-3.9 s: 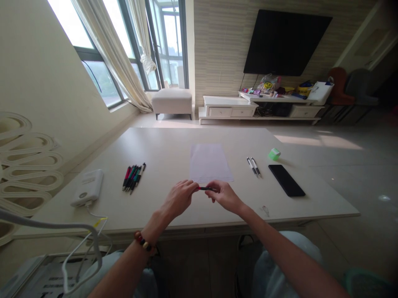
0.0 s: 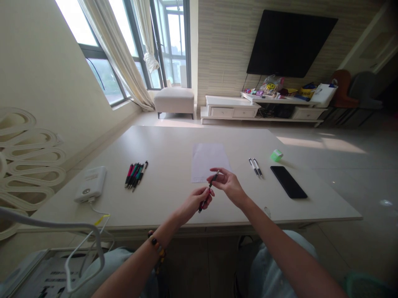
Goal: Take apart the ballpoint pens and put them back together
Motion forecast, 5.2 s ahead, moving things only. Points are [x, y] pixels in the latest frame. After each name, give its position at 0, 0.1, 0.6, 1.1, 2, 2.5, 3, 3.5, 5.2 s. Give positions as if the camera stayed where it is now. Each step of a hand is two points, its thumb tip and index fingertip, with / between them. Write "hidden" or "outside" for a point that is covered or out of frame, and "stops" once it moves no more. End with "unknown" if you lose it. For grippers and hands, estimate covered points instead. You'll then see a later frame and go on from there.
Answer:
black pen grip section with tip: [214, 178] [214, 178] [226, 165] [224, 187] [226, 192] stops
left hand: [211, 188]/[213, 196] [211, 187]/[214, 193] [212, 189]/[213, 197] [210, 190]/[211, 198] [211, 192]/[213, 199] [211, 191]/[212, 198] [205, 187]/[203, 188] [208, 185]/[206, 186] outside
right hand: [211, 184]/[211, 172] [212, 183]/[212, 171] [224, 170]/[224, 163] [224, 190]/[228, 181] [220, 184]/[223, 187] [213, 186]/[212, 190] [211, 184]/[213, 180] [239, 207]/[236, 216] unknown

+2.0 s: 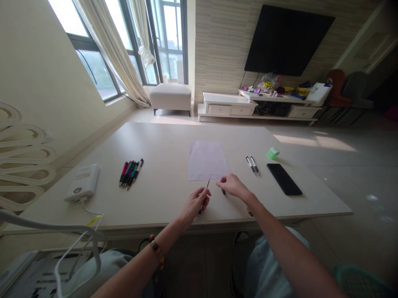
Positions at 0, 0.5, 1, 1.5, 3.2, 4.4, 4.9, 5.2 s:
pink pen barrel: [202, 204] [202, 206] [197, 199] [203, 193] [207, 195] stops
left hand: [209, 189]/[210, 196] [208, 188]/[210, 196] [202, 184]/[201, 186] [205, 182]/[203, 184] outside outside outside outside
right hand: [218, 181]/[221, 185] [210, 184]/[209, 188] [209, 181]/[210, 177] [236, 205]/[234, 213] unknown

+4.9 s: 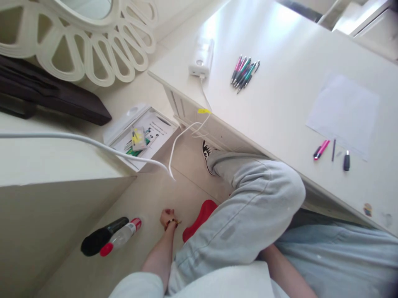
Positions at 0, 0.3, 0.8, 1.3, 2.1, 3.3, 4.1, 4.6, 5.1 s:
pink pen barrel: [322, 150] [322, 150] [322, 150] [332, 144] [353, 134] [371, 133] [345, 129] [332, 144] [306, 130]
small white pen clicker piece: hidden hidden [335, 182] outside outside outside outside [358, 153] [320, 143]
left hand: [172, 209]/[170, 210] [178, 201]/[176, 206] [341, 191]/[316, 174] outside [366, 138]/[345, 139] [387, 137]/[369, 138] [359, 134]/[343, 134] [354, 141]/[329, 143] [322, 125]/[303, 129]

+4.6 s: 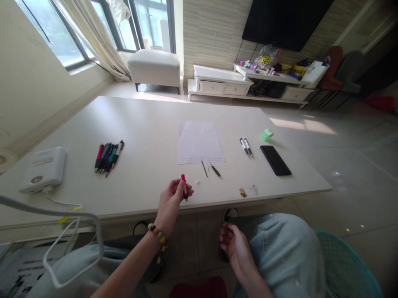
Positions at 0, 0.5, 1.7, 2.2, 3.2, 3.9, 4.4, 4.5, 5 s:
pink pen barrel: [185, 185] [172, 181] [202, 156] [199, 159] [198, 159] [194, 158] [194, 161] [195, 163] [198, 164]
thin ink refill: [205, 170] [205, 170] [205, 170] [205, 170] [205, 170] [203, 168] [210, 148] [217, 144] [211, 150]
small white pen clicker piece: [198, 182] [181, 186] [211, 144] [202, 154] [206, 157] hidden hidden hidden hidden
left hand: [184, 182]/[185, 184] [171, 177]/[172, 180] [205, 157]/[203, 158] [201, 161]/[201, 161] [199, 162]/[198, 162] [194, 161]/[193, 160] [194, 164]/[194, 164] [195, 166]/[195, 165] [199, 167]/[199, 167]
right hand: [232, 221]/[226, 228] [183, 191]/[183, 189] [212, 148]/[211, 146] [205, 155]/[204, 152] [208, 161]/[208, 158] [205, 169]/[207, 168] [207, 154]/[208, 156] [215, 147]/[215, 150] [209, 154]/[209, 156]

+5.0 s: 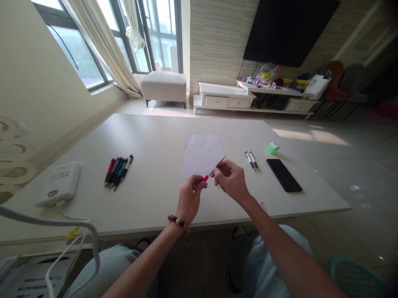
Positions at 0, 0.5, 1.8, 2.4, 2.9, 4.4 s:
pink pen barrel: [204, 180] [200, 177] [199, 179] [208, 187] stops
black pen grip section with tip: [223, 189] [223, 189] [223, 189] [223, 189] [223, 189] [224, 164]
thin ink refill: [217, 166] [203, 164] [203, 167] [216, 176] stops
right hand: [215, 170]/[216, 172] [219, 191]/[217, 184] [214, 186]/[216, 187] [227, 162]/[226, 159] [224, 165]/[224, 163] [229, 161]/[225, 159]

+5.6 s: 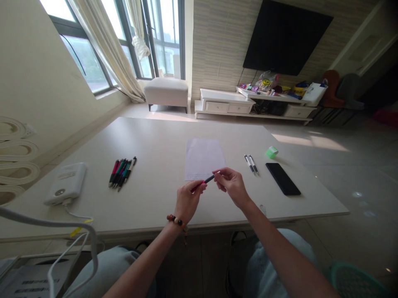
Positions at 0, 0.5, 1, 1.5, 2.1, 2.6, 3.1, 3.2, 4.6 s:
pink pen barrel: [200, 186] [200, 187] [201, 187] [207, 182] [196, 172] [234, 160] [241, 164] [241, 165] [233, 164]
black pen grip section with tip: [211, 178] [210, 178] [211, 179] [213, 173] [183, 165] [225, 171] [227, 177] [229, 178] [222, 168]
left hand: [206, 186]/[207, 186] [209, 187]/[209, 188] [210, 187]/[211, 187] [214, 182]/[215, 183] [194, 166]/[196, 170] [236, 209]/[234, 208] [235, 214]/[233, 215] [235, 214]/[233, 215] [220, 194]/[216, 181]
right hand: [214, 176]/[214, 176] [213, 175]/[214, 175] [213, 176]/[215, 177] [217, 167]/[216, 166] [214, 173]/[213, 161] [241, 152]/[237, 157] [250, 154]/[248, 166] [249, 154]/[247, 166] [222, 167]/[219, 170]

